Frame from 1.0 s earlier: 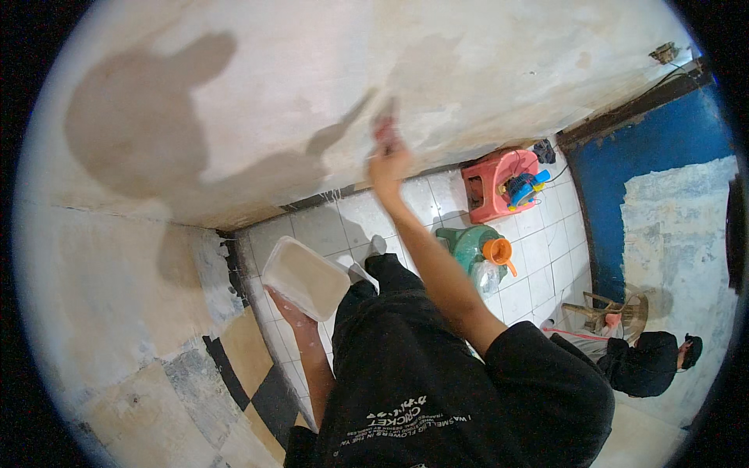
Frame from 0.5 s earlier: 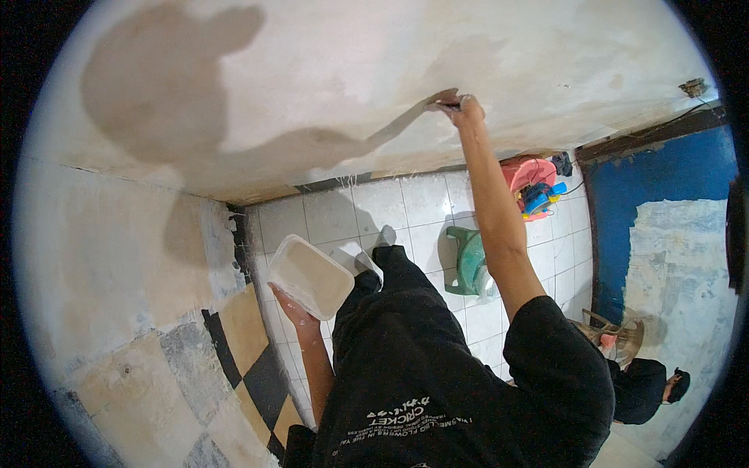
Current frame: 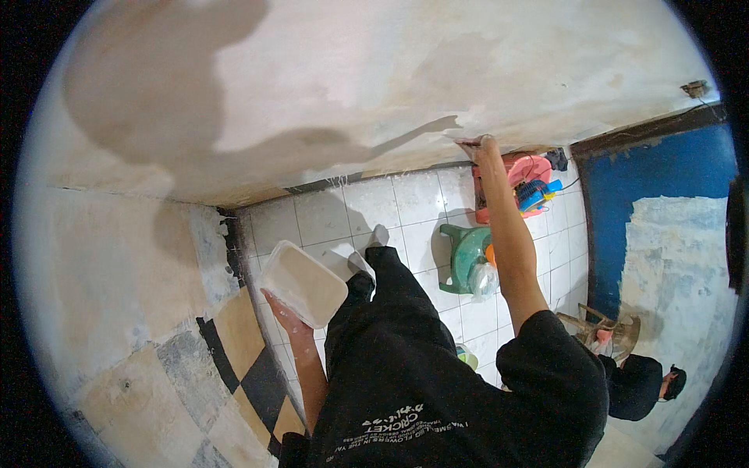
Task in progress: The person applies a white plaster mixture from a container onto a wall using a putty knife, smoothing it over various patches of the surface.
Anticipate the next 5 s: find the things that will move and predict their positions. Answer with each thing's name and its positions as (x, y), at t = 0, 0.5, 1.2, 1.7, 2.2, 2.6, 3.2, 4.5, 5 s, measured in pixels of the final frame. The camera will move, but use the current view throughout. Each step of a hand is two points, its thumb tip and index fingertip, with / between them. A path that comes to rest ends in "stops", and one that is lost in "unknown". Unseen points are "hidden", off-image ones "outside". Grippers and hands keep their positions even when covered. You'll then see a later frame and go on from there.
red putty knife: (468, 142) (537, 94) (452, 105) (387, 114) (475, 56) (486, 108) (596, 55) (527, 11) (356, 272)
plastic container of white plaster: (303, 284) (310, 267) (301, 280) (298, 283) (303, 270) (309, 267) (299, 273) (297, 286) (321, 266)
left hand: (265, 289)/(280, 267) (268, 272)/(284, 252) (262, 285)/(274, 261) (258, 287)/(271, 263) (265, 273)/(280, 251) (270, 271)/(284, 248) (261, 283)/(275, 256) (268, 289)/(279, 266) (272, 274)/(294, 243)
right hand: (477, 128)/(469, 124) (555, 103)/(547, 93) (441, 125)/(453, 102) (391, 129)/(388, 122) (497, 48)/(484, 48) (489, 103)/(482, 95) (589, 59)/(588, 42) (553, 60)/(559, 46) (378, 275)/(375, 247)

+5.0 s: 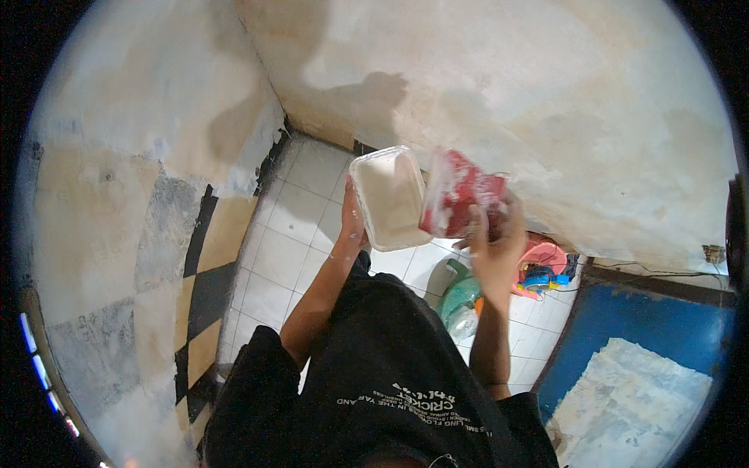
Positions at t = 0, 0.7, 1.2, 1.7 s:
red putty knife: (462, 197) (392, 243) (351, 203) (308, 167)
plastic container of white plaster: (390, 198) (382, 246) (341, 204) (284, 169)
left hand: (348, 175)/(379, 166) (345, 218)/(374, 215) (306, 176)/(331, 173) (251, 148)/(282, 143)
right hand: (479, 207)/(488, 187) (399, 250)/(408, 229) (366, 205)/(368, 186) (321, 167)/(326, 157)

